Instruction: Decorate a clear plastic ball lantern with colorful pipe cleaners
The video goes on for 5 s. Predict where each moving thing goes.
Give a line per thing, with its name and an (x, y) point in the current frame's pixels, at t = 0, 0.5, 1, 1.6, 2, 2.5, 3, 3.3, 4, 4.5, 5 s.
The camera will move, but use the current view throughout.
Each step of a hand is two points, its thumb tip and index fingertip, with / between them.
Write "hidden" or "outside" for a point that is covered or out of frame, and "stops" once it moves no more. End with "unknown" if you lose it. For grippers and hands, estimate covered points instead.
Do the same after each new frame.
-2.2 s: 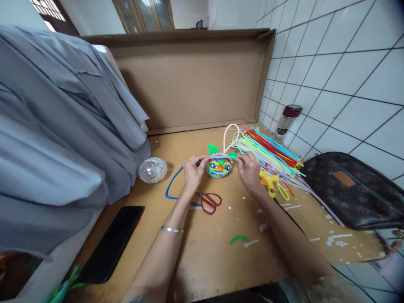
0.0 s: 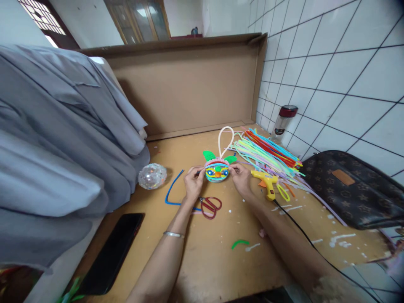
right hand: (229, 168)/(228, 169) (229, 168)/(227, 169) (230, 167)/(227, 168) (231, 166)/(231, 167) (234, 164)/(234, 154) (232, 165)/(229, 165) (233, 164)/(232, 166) (233, 163)/(232, 165) (230, 168)/(230, 168) stops

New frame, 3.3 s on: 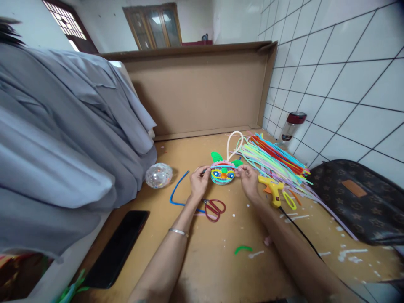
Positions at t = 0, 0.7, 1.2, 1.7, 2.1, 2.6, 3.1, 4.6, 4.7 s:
light blue pipe cleaner: (223, 167) (223, 168) (223, 167) (223, 168) (222, 165) (223, 164) (204, 172) (184, 168) (185, 167)
red-handled scissors: (211, 207) (211, 207) (211, 207) (211, 207) (211, 207) (211, 207) (211, 207) (202, 193) (202, 195)
left hand: (209, 169)/(212, 169) (210, 172)/(211, 171) (211, 172)/(213, 173) (211, 172)/(210, 173) (211, 171)/(211, 173) (209, 170)/(210, 172) (192, 182)/(191, 188) (184, 185)/(182, 184) (184, 185)/(183, 184)
right hand: (238, 167)/(238, 169) (235, 172)/(235, 172) (235, 172)/(235, 174) (235, 172)/(235, 174) (235, 171)/(235, 172) (239, 168)/(237, 168) (220, 177)/(220, 178) (200, 198)/(201, 187) (199, 199)/(200, 189)

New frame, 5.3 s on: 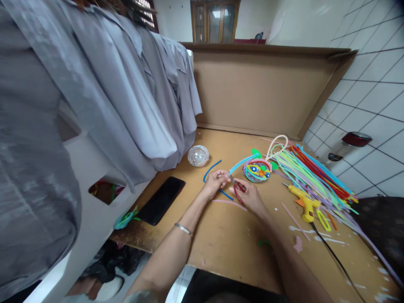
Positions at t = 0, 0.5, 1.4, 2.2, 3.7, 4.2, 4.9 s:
light blue pipe cleaner: (239, 164) (241, 166) (236, 174) (223, 159) (232, 168) stops
red-handled scissors: (237, 187) (238, 186) (235, 192) (233, 196) (236, 198) stops
left hand: (231, 175)/(228, 177) (233, 178)/(228, 180) (228, 172)/(227, 172) (224, 168)/(223, 171) (239, 180)/(235, 180) (239, 181)/(234, 182) (240, 181)/(234, 185)
right hand: (230, 189)/(229, 184) (230, 188)/(229, 182) (230, 192)/(229, 187) (233, 200)/(231, 198) (235, 186)/(233, 189) (234, 185)/(231, 190) (236, 188)/(234, 192)

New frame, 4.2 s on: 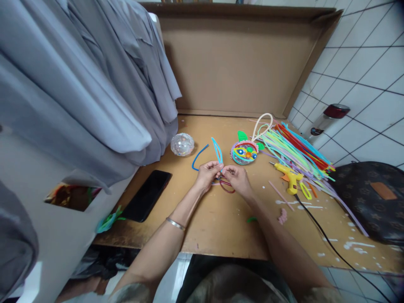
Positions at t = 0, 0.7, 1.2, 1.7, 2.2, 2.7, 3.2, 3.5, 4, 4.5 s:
light blue pipe cleaner: (218, 153) (217, 154) (219, 165) (218, 166) (218, 165) (218, 169) (220, 165) (219, 165) (226, 163) (229, 166)
left hand: (226, 166)/(221, 167) (227, 165)/(221, 170) (213, 156)/(207, 165) (199, 148)/(195, 157) (209, 154)/(207, 160) (212, 157)/(208, 162) (212, 156)/(210, 162) (214, 158)/(210, 162) (218, 149)/(216, 153) (222, 154)/(219, 157)
right hand: (221, 171)/(219, 175) (224, 172)/(222, 177) (230, 178)/(227, 181) (230, 179)/(229, 183) (229, 178)/(229, 183) (229, 179)/(228, 183) (232, 178)/(231, 181) (231, 178)/(231, 182) (237, 178)/(236, 181) (240, 180)/(239, 184)

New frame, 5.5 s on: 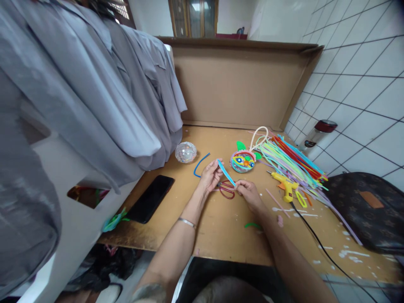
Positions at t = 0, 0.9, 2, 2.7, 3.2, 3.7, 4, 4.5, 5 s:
light blue pipe cleaner: (227, 174) (226, 175) (225, 173) (222, 173) (221, 172) (208, 172) (204, 172) (215, 170) (221, 172)
red-handled scissors: (225, 188) (225, 188) (225, 188) (225, 188) (225, 188) (223, 188) (225, 188) (237, 181) (236, 180)
left hand: (221, 160)/(221, 161) (220, 161)/(219, 162) (220, 161)/(222, 162) (217, 163)/(219, 167) (217, 160)/(219, 165) (206, 160)/(207, 163) (202, 163)/(202, 164) (218, 159)/(219, 163) (225, 161)/(225, 166)
right hand: (237, 187)/(235, 191) (235, 188)/(235, 192) (234, 187)/(233, 190) (230, 185)/(229, 188) (231, 185)/(228, 191) (228, 192)/(220, 185) (231, 193)/(225, 187) (237, 185)/(231, 177) (242, 180)/(226, 177)

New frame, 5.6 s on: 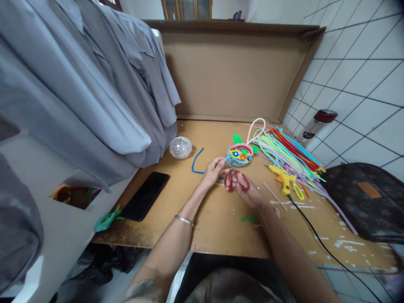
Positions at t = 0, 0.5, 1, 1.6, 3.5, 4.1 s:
light blue pipe cleaner: (223, 164) (223, 163) (224, 163) (232, 167) (213, 169) (217, 167)
red-handled scissors: (234, 175) (234, 175) (234, 175) (240, 175) hidden (226, 189)
left hand: (226, 161)/(226, 164) (225, 161)/(226, 163) (224, 161)/(226, 162) (232, 167)/(234, 167) (212, 174)/(212, 176) (218, 170)/(217, 173)
right hand: (238, 172)/(224, 173) (238, 173)/(225, 173) (240, 171)/(225, 172) (246, 167)/(232, 174) unknown

